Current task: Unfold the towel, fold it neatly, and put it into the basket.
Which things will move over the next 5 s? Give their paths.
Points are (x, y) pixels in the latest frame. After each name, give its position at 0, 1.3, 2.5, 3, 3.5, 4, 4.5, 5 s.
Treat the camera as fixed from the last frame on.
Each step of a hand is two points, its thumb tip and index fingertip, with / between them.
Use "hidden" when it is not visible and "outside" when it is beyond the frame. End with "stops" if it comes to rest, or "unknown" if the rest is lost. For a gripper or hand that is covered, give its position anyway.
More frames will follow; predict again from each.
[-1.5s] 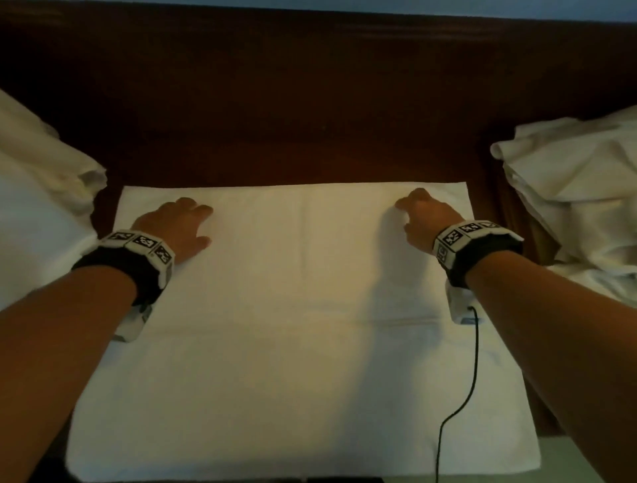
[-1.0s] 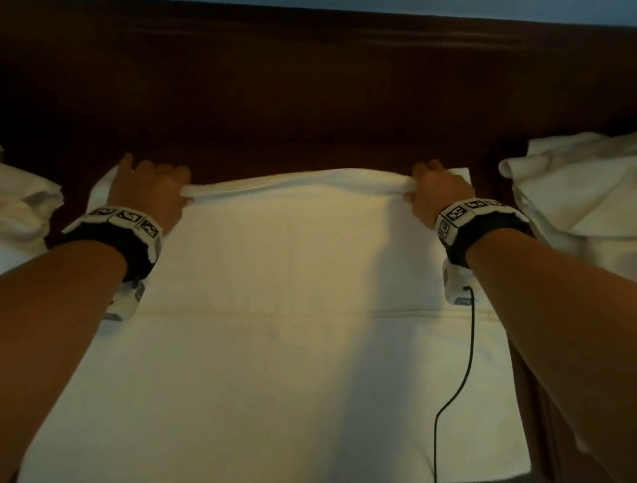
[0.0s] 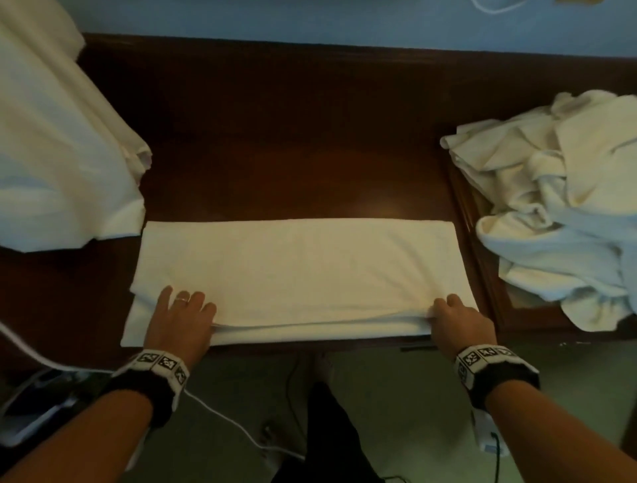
white hotel towel with gold lettering: (299, 279) (304, 240) (283, 245) (284, 248) (364, 201) (342, 230) (352, 225) (353, 229)
left hand: (196, 345)/(199, 327) (234, 291)/(241, 256) (280, 275)/(271, 251) (301, 272)/(282, 237) (304, 257)/(297, 238) (255, 226)/(250, 209) (327, 284)/(337, 248) (288, 278)/(301, 263)
right hand: (437, 320)/(439, 316) (355, 282)/(327, 255) (424, 261)/(438, 239) (419, 257)/(434, 252) (476, 113)/(476, 104) (334, 269)/(328, 254) (373, 273)/(374, 258) (381, 298)/(376, 283)

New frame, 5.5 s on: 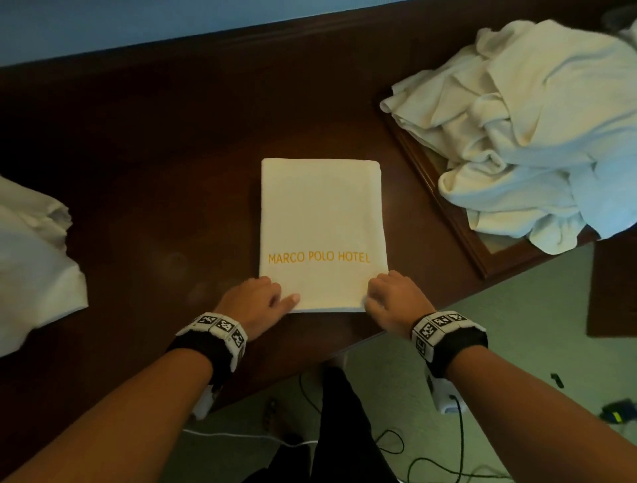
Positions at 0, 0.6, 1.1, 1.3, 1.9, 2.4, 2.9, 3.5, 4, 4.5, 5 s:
white hotel towel with gold lettering: (322, 235) (321, 234) (328, 236) (337, 245) (561, 218) outside outside outside outside outside outside
left hand: (297, 298)/(272, 307) (297, 264)/(274, 258) (306, 257)/(288, 251) (319, 255)/(300, 247) (562, 214)/(520, 189) outside outside outside outside outside outside
right hand: (364, 299)/(374, 300) (352, 251)/(375, 248) (356, 247)/(366, 239) (370, 243)/(383, 233) (632, 209)/(633, 194) outside outside outside outside outside outside

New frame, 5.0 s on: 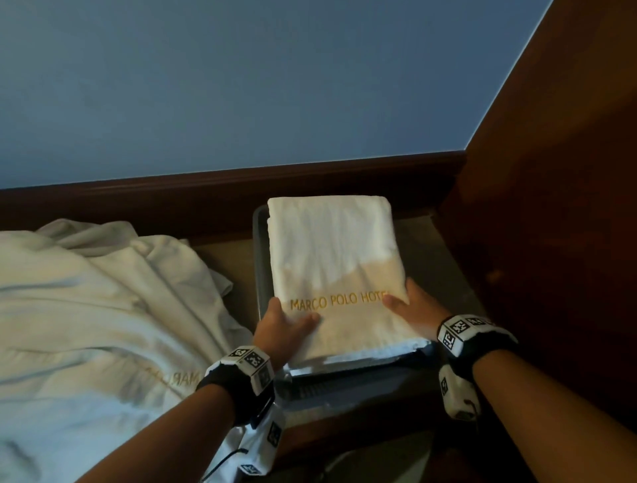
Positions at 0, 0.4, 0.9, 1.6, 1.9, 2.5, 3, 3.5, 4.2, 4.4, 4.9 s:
white hotel towel with gold lettering and stains: (90, 339) (90, 339) (90, 339) (90, 339) (90, 339) (90, 339) (129, 373) (72, 363) outside outside outside
left hand: (316, 313)/(295, 307) (308, 258)/(289, 222) (311, 245)/(295, 214) (339, 317)/(320, 272) (320, 330)/(311, 291) (32, 360)/(42, 348) (61, 380)/(76, 347) outside unknown
right hand: (382, 296)/(387, 285) (373, 256)/(377, 215) (346, 247)/(346, 212) (362, 308)/(362, 262) (358, 308)/(362, 262) (195, 346)/(207, 353) (137, 412)/(153, 385) (112, 304)/(113, 291) unknown

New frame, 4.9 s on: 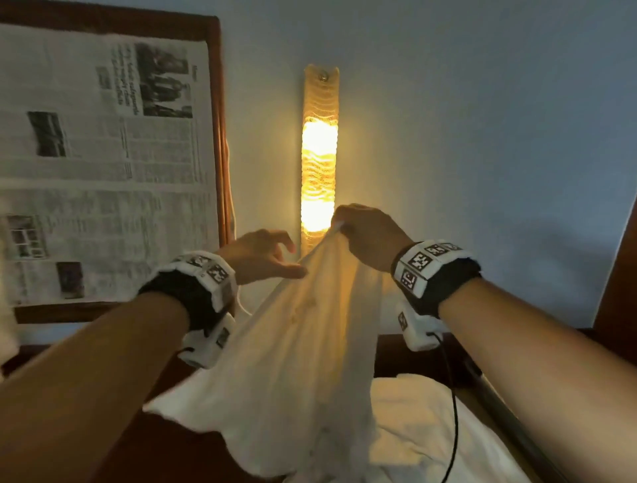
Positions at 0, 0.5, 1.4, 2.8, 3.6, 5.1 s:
white hotel towel with gold lettering and stains: (299, 368) (309, 359) (249, 378) (280, 350) (272, 386) outside
left hand: (307, 271)/(297, 255) (295, 234)/(283, 252) (174, 218)/(177, 239) (180, 153)/(185, 188) (176, 212)/(199, 247) outside
right hand: (347, 227)/(333, 230) (370, 255)/(374, 267) (196, 231)/(197, 249) (262, 261)/(283, 279) (227, 226)/(229, 238) outside

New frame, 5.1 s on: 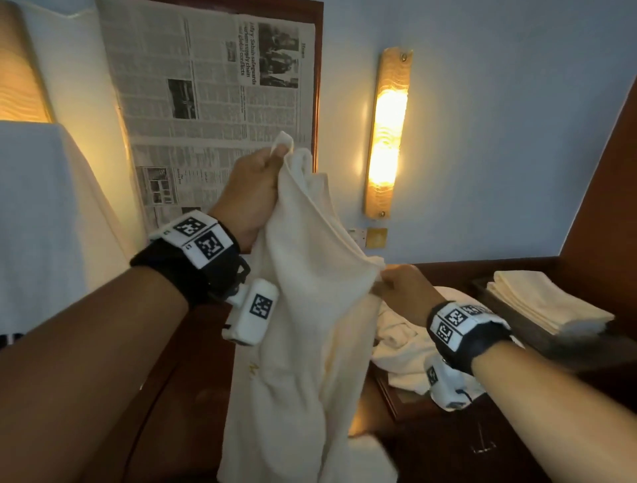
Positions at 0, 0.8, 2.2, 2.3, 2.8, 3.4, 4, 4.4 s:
white hotel towel with gold lettering and stains: (304, 329) (238, 367) (305, 352) (301, 355) (301, 380) (339, 371) (294, 344) (302, 377)
left hand: (290, 142)/(299, 176) (212, 158)/(221, 192) (292, 152)/(297, 190) (293, 156)/(296, 197) (272, 195)/(290, 231) (313, 194)/(327, 221) (266, 162)/(274, 211) (246, 127)/(275, 144)
right hand: (374, 285)/(379, 298) (272, 246)/(280, 254) (353, 291)/(357, 297) (367, 301)/(373, 307) (314, 208)/(315, 212) (343, 214)/(373, 238) (422, 281)/(419, 289) (375, 128)/(369, 127)

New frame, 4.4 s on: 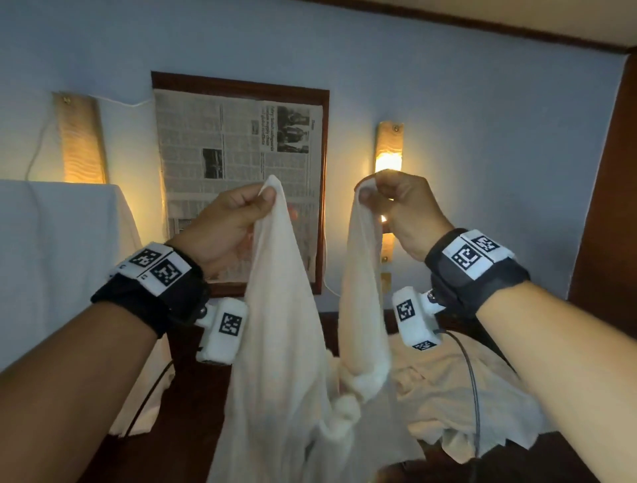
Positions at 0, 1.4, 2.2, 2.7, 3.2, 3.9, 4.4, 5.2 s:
white hotel towel with gold lettering and stains: (309, 378) (388, 273) (326, 335) (262, 369) (267, 399) (284, 414) (271, 403) (267, 408)
left hand: (272, 192)/(291, 203) (379, 174)/(375, 186) (316, 207)/(323, 223) (226, 206)/(232, 209) (264, 237)/(263, 250) (300, 270)/(306, 283) (253, 244)/(256, 253) (293, 279)/(291, 294)
right hand: (362, 190)/(357, 190) (373, 162)/(378, 164) (328, 230)/(326, 237) (380, 384)/(372, 395) (380, 401)/(373, 403) (304, 293)/(307, 304) (345, 416)/(347, 430) (339, 331)/(338, 335)

